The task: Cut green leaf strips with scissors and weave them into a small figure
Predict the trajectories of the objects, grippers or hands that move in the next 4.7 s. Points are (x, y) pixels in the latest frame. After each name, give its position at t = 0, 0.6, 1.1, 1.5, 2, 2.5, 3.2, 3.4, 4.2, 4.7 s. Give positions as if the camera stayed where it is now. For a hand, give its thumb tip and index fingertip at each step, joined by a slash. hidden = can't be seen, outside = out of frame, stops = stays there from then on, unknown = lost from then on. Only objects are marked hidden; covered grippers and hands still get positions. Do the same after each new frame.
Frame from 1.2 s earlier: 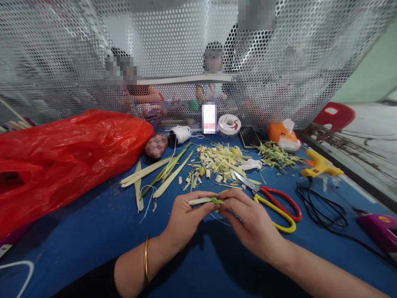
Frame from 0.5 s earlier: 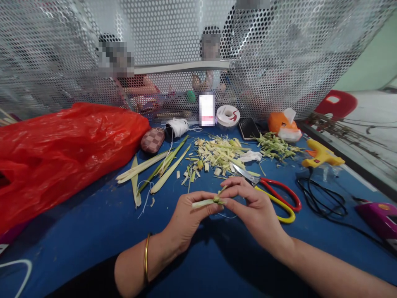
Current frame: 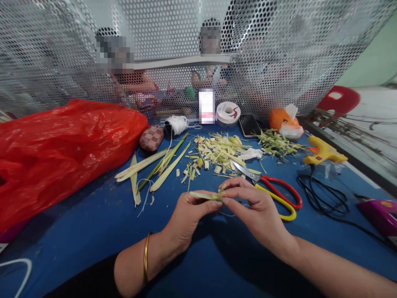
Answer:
small woven leaf figure tied with white thread: (215, 197) (215, 197) (217, 203) (220, 203) (218, 201) (218, 205) (219, 201) (217, 202) stops
left hand: (224, 203)/(224, 198) (222, 201)/(225, 201) (224, 207)/(226, 206) (224, 199)/(225, 208) (221, 198)/(221, 204) (221, 198)/(219, 206) (224, 204)/(222, 209) (222, 206)/(221, 210) (219, 200)/(217, 206) (220, 201)/(217, 207)
right hand: (224, 198)/(218, 202) (220, 199)/(220, 184) (221, 198)/(225, 206) (224, 196)/(226, 204) (223, 198)/(217, 194) (226, 201)/(219, 204) (226, 201)/(229, 208) (223, 202)/(227, 209) (222, 197)/(221, 197) (225, 197)/(220, 203)

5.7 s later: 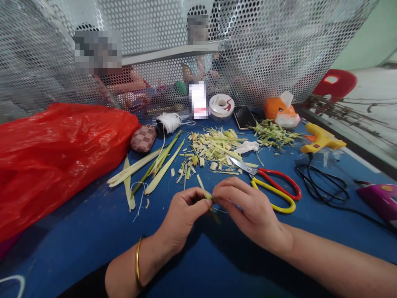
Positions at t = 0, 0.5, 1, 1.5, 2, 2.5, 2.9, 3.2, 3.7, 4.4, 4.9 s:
left hand: (215, 201)/(212, 206) (214, 199)/(212, 203) (218, 203)/(214, 190) (219, 204)/(216, 200) (216, 199)/(215, 198) (217, 199)/(216, 197) (215, 196)/(212, 196) stops
right hand: (222, 197)/(212, 201) (221, 196)/(216, 202) (223, 195)/(225, 204) (224, 195)/(224, 203) (223, 193)/(220, 195) (221, 196)/(220, 194) (225, 194)/(224, 187) (220, 198)/(219, 200) (222, 196)/(217, 198) (223, 196)/(221, 204) (220, 200)/(217, 204)

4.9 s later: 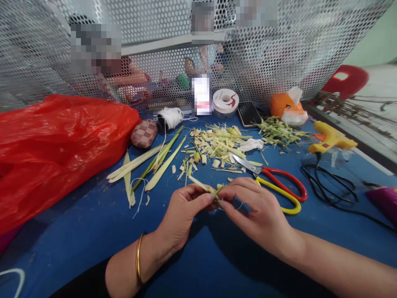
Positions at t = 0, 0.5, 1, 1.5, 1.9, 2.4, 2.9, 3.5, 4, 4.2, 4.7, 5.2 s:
small woven leaf figure tied with white thread: (215, 193) (215, 192) (213, 197) (215, 198) (214, 202) (213, 204) (216, 201) (216, 204) (217, 202) (217, 202) (212, 198) (199, 190)
left hand: (217, 194)/(216, 194) (219, 195)/(218, 194) (217, 195)/(215, 195) (223, 201)/(219, 201) (217, 208)/(222, 212) (220, 203)/(217, 203) (226, 211)/(222, 207) (223, 208)/(222, 209) (218, 208)/(224, 210) (218, 207)/(222, 210) (212, 203)/(217, 203) (203, 189)/(202, 190)
right hand: (223, 199)/(220, 203) (227, 197)/(218, 202) (229, 193)/(218, 191) (227, 196)/(226, 207) (217, 205)/(228, 213) (228, 197)/(216, 201) (224, 200)/(230, 211) (219, 204)/(230, 212) (230, 208)/(230, 210) (229, 207)/(229, 210) (220, 200)/(224, 207) (230, 205)/(230, 211)

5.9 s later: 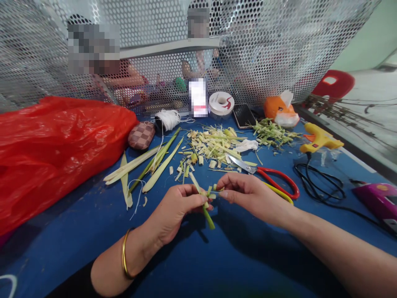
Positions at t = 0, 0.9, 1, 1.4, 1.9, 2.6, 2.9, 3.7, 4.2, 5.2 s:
small woven leaf figure tied with white thread: (204, 197) (212, 207) (213, 209) (210, 200) (208, 197) (204, 192) (207, 197) (204, 191) (217, 207) (216, 205)
left hand: (212, 199)/(212, 198) (218, 213)/(219, 213) (220, 214)/(219, 215) (213, 201)/(213, 201) (209, 203)/(211, 204) (205, 196)/(206, 198) (206, 203)/(209, 203) (204, 193)/(205, 195) (214, 211)/(219, 215) (214, 209)/(219, 213)
right hand: (220, 194)/(220, 196) (217, 199)/(216, 205) (215, 198)/(218, 204) (212, 195)/(220, 208) (224, 207)/(218, 218) (217, 202)/(217, 213) (221, 207)/(217, 219) (215, 202)/(212, 209) (221, 193)/(221, 202) (220, 194)/(221, 204)

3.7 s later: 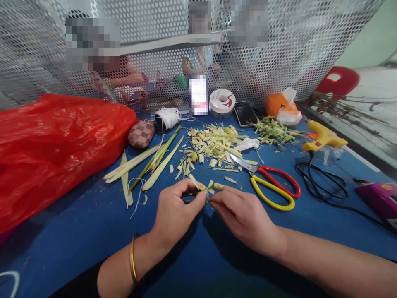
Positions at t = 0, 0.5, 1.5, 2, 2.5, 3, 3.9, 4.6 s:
small woven leaf figure tied with white thread: (204, 190) (217, 206) (216, 204) (202, 187) (203, 192) (203, 195) (208, 193) (209, 194)
left hand: (204, 191)/(205, 194) (214, 210)/(219, 214) (215, 208)/(220, 213) (205, 190)/(204, 194) (209, 195)/(209, 201) (211, 196)/(208, 201) (209, 188)/(208, 191) (211, 189)/(205, 192)
right hand: (215, 201)/(212, 208) (221, 191)/(221, 201) (220, 193)/(221, 203) (216, 202)/(213, 211) (217, 202)/(215, 213) (217, 203)/(215, 214) (216, 187)/(213, 182) (211, 196)/(212, 195)

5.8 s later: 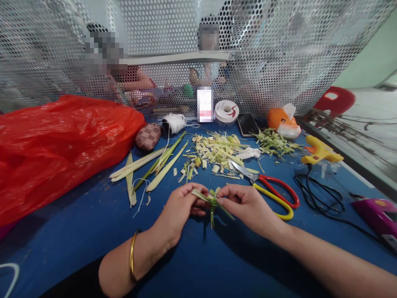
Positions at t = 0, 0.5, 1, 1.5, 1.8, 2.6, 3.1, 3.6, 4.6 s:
small woven leaf figure tied with white thread: (213, 202) (213, 210) (213, 212) (213, 211) (214, 211) (213, 212) (217, 213) (216, 214) (213, 215)
left hand: (204, 188)/(206, 192) (213, 209)/(215, 205) (211, 208)/(214, 206) (210, 206)/(214, 206) (211, 207)/(215, 207) (212, 201)/(212, 204) (215, 209)/(215, 208) (213, 207)/(214, 210) (216, 202)/(213, 203)
right hand: (216, 200)/(217, 205) (218, 206)/(217, 213) (221, 202)/(218, 203) (221, 209)/(220, 217) (221, 204)/(220, 211) (221, 206)/(219, 212) (221, 202)/(220, 206) (223, 211)/(216, 207) (230, 203)/(227, 211)

